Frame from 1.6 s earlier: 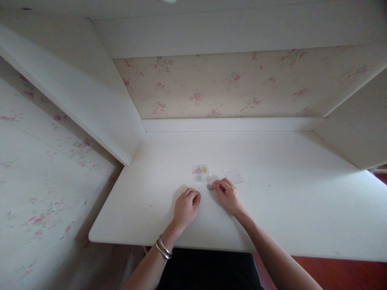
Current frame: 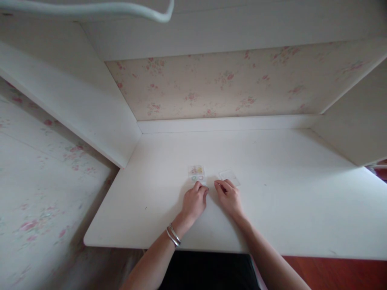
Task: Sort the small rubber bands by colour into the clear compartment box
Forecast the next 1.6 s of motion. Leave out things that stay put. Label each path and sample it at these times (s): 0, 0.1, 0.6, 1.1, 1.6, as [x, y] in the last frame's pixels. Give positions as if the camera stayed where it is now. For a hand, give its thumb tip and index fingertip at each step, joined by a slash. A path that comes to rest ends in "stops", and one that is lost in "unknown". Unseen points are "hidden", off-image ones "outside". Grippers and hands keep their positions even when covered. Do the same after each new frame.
small rubber band: [207, 188] [207, 187] [202, 179] hidden hidden
left hand: [207, 191]/[208, 192] [206, 190]/[208, 191] [201, 180]/[202, 180] [198, 182]/[201, 181] [198, 197]/[201, 198]
right hand: [217, 184]/[214, 184] [217, 184]/[214, 184] [211, 190]/[208, 192] [208, 192]/[206, 193] [209, 187]/[206, 187]

